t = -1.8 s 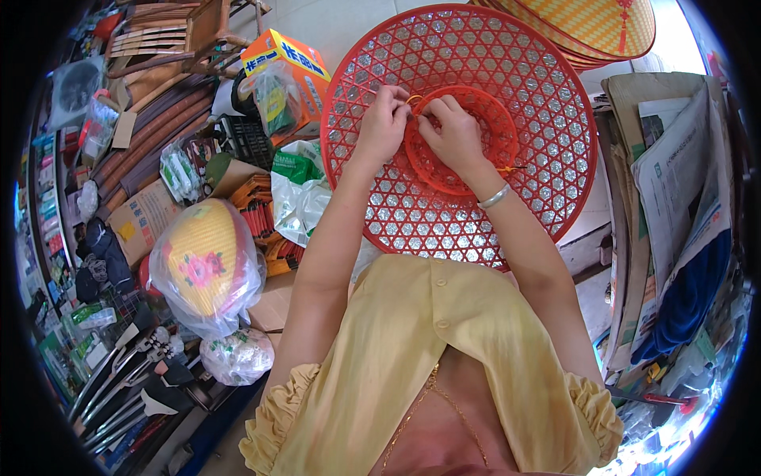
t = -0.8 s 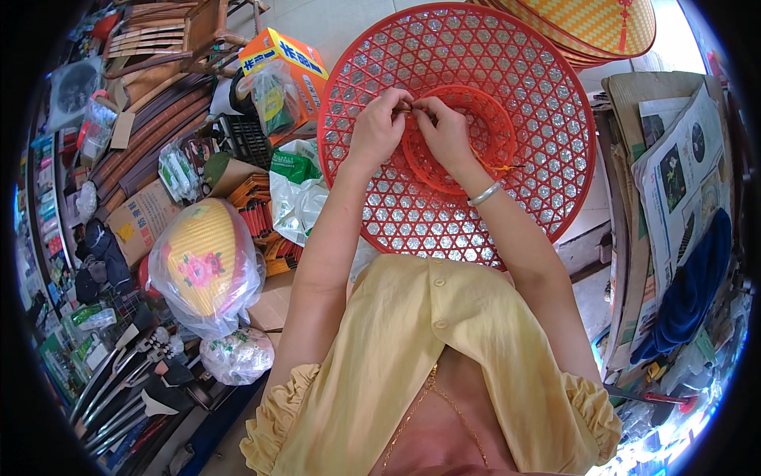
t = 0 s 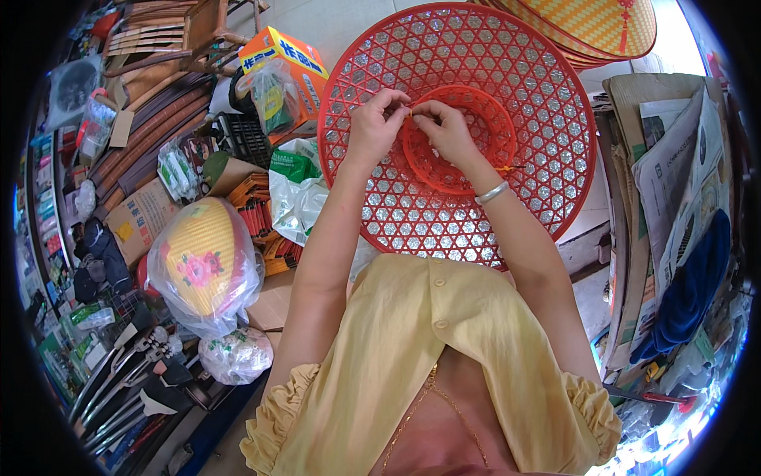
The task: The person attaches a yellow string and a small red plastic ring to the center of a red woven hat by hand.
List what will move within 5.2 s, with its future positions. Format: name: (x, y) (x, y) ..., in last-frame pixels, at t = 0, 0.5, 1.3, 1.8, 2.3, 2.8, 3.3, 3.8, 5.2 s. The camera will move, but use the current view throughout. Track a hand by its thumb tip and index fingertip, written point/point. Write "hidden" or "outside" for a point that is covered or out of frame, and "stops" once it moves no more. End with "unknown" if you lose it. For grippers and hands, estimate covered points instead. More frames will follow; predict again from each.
yellow string: (410, 113) (421, 118) (455, 130) (479, 128) (470, 120) (471, 116) (463, 109) (461, 101) (477, 110)
left hand: (404, 111)/(402, 99) (394, 110)/(387, 103) (414, 126)/(410, 111) (446, 136)/(461, 94) (459, 124)/(468, 100) (468, 117)/(469, 97) (453, 112)/(446, 96) (464, 121)/(463, 81) (444, 112)/(447, 108)
right hand: (415, 118)/(413, 112) (435, 121)/(437, 119) (463, 117)/(455, 131) (483, 104)/(456, 107) (474, 120)/(460, 119) (483, 140)/(490, 122) (509, 120)/(516, 96) (497, 81)/(494, 78) (518, 89)/(514, 113)

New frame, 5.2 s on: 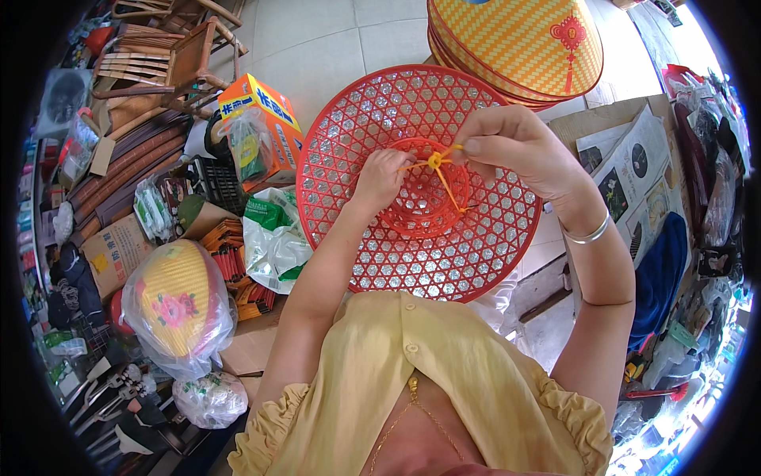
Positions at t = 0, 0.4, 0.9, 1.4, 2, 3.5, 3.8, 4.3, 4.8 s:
yellow string: (434, 161) (449, 167) (447, 180) (431, 168) (435, 184) (420, 172) (415, 177) (410, 168) (409, 164)
left hand: (405, 163)/(408, 159) (444, 184)/(445, 147) (434, 154)/(449, 161) (418, 147)/(419, 143) (419, 160)/(419, 150) (399, 152)/(398, 145) (405, 155)/(403, 148) (395, 151)/(395, 144) (396, 149)/(395, 142)
right hand: (465, 143)/(463, 162) (463, 146)/(464, 148) (462, 165)/(451, 142) (458, 153)/(458, 151) (427, 153)/(428, 146) (427, 163)/(425, 158) (431, 157)/(438, 158) (441, 174)/(440, 168) (430, 163)/(425, 161)

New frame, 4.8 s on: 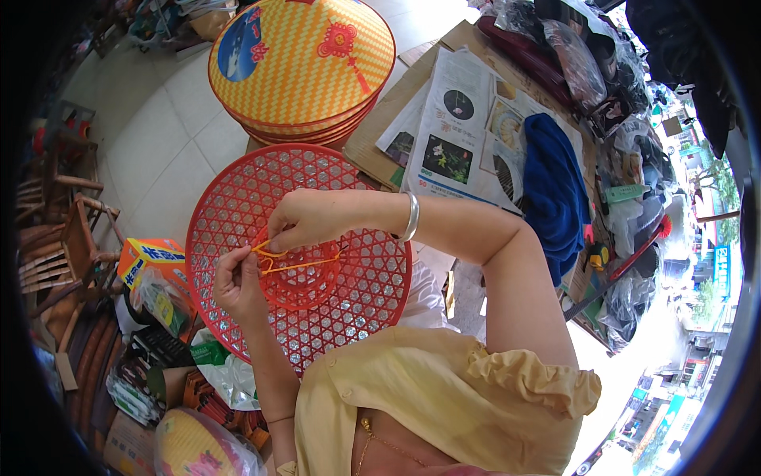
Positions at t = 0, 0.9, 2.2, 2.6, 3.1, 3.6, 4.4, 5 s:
yellow string: (265, 259) (269, 262) (280, 253) (283, 253) (275, 256) (271, 251) (280, 258) (287, 258)
left hand: (250, 254)/(246, 249) (254, 257)/(249, 252) (278, 255)/(267, 239) (279, 256)/(271, 243) (277, 256)/(266, 248) (277, 250)/(263, 242) (281, 254)/(270, 257) (285, 260)/(268, 247)
right hand: (276, 251)/(276, 248) (293, 246)/(301, 241) (288, 252)/(283, 242) (289, 251)/(287, 244) (278, 245)/(283, 249) (270, 239)/(278, 247) (279, 247)/(276, 245) (285, 169)/(282, 164)

